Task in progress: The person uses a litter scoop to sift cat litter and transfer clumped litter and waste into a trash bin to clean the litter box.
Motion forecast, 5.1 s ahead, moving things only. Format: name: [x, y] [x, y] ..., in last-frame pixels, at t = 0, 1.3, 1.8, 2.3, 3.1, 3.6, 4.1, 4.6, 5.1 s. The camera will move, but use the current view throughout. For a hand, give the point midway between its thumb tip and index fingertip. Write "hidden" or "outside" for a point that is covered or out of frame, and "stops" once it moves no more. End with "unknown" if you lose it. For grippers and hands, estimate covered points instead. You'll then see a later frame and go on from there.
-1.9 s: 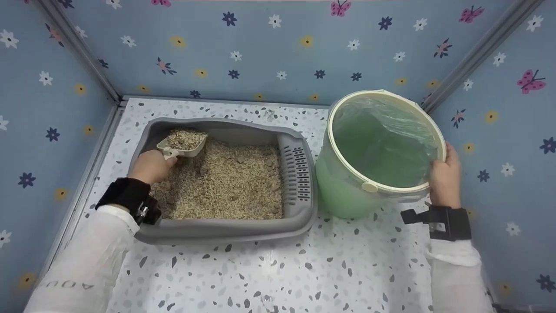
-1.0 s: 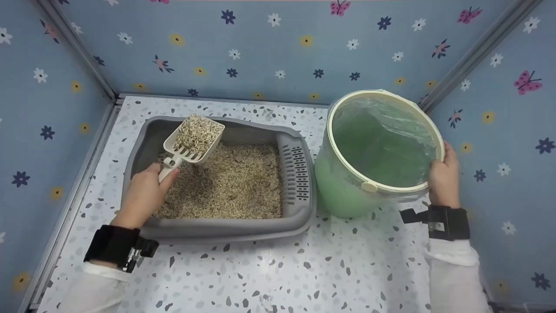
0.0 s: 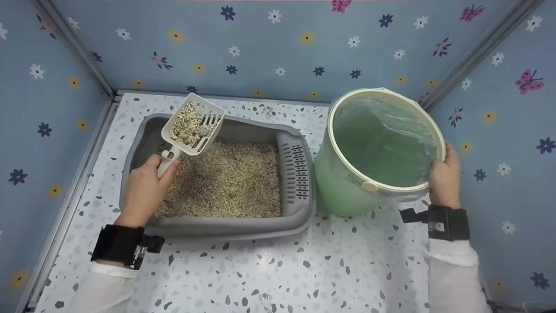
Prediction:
white slotted litter scoop: [192, 127] [210, 144] [215, 155] [213, 147] [275, 113] [350, 110] [375, 133] [325, 104] [220, 112]
left hand: [167, 162] [178, 172] [184, 180] [180, 175] [236, 133] [308, 117] [324, 128] [273, 122] [185, 146]

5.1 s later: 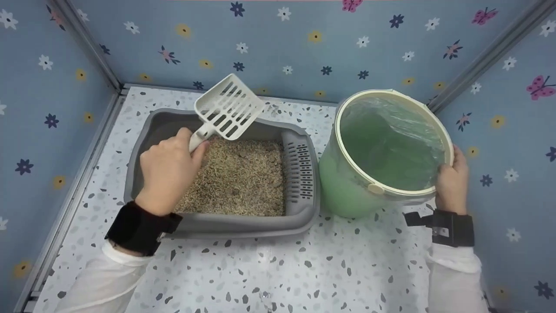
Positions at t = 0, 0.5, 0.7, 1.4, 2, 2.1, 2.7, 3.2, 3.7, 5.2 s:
white slotted litter scoop: [228, 109] [197, 157] [192, 172] [203, 180] [207, 162] [207, 164] [202, 148] [200, 136] [194, 136] [203, 126]
left hand: [191, 142] [172, 181] [167, 190] [174, 180] [187, 169] [188, 169] [189, 161] [186, 152] [179, 155] [184, 162]

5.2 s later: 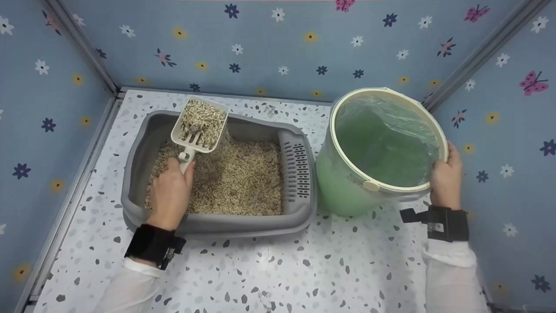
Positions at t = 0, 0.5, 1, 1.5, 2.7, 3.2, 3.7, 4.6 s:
white slotted litter scoop: [199, 127] [200, 125] [202, 132] [207, 137] [222, 146] [232, 135] [240, 128] [312, 109]
left hand: [181, 163] [181, 160] [174, 165] [176, 165] [196, 173] [195, 159] [205, 152] [272, 129]

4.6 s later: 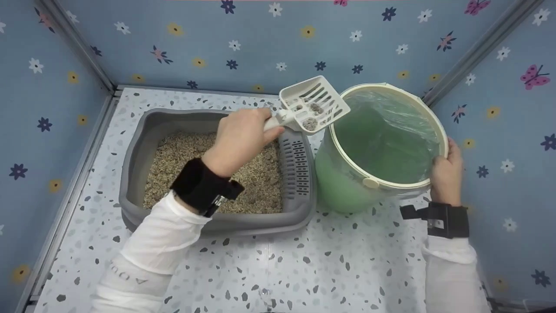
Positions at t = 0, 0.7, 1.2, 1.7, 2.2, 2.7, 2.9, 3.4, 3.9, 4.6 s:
white slotted litter scoop: [311, 106] [380, 121] [381, 131] [346, 104] [270, 126] [221, 165] [222, 179] [250, 204] [263, 196] hidden
left hand: [270, 127] [329, 122] [328, 126] [293, 117] [229, 143] [188, 174] [191, 185] [220, 192] [238, 193] unknown

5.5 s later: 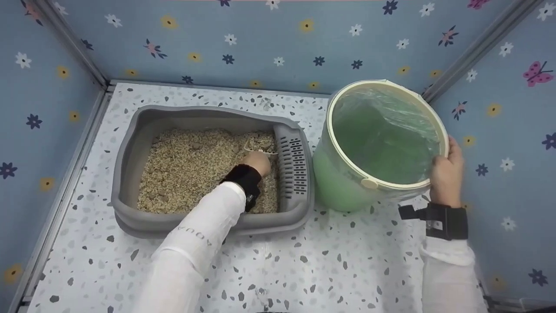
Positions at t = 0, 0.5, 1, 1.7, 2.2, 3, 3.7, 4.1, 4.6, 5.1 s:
white slotted litter scoop: [260, 147] [249, 138] [232, 134] [233, 141] [241, 129] [225, 111] [227, 123] [229, 128] [228, 144] [230, 137]
left hand: [256, 167] [240, 159] [222, 157] [218, 171] [218, 164] [201, 151] [189, 153] [194, 158] [202, 171] [203, 166]

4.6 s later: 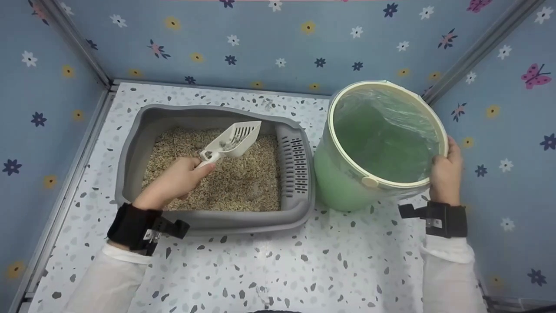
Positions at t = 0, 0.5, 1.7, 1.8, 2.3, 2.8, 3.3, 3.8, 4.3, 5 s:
white slotted litter scoop: [231, 142] [234, 135] [350, 104] [359, 108] [390, 124] [349, 104] [273, 89] [225, 123] [205, 140] [226, 164]
left hand: [205, 168] [207, 163] [312, 120] [320, 120] [333, 129] [298, 123] [235, 117] [196, 147] [183, 169] [205, 171]

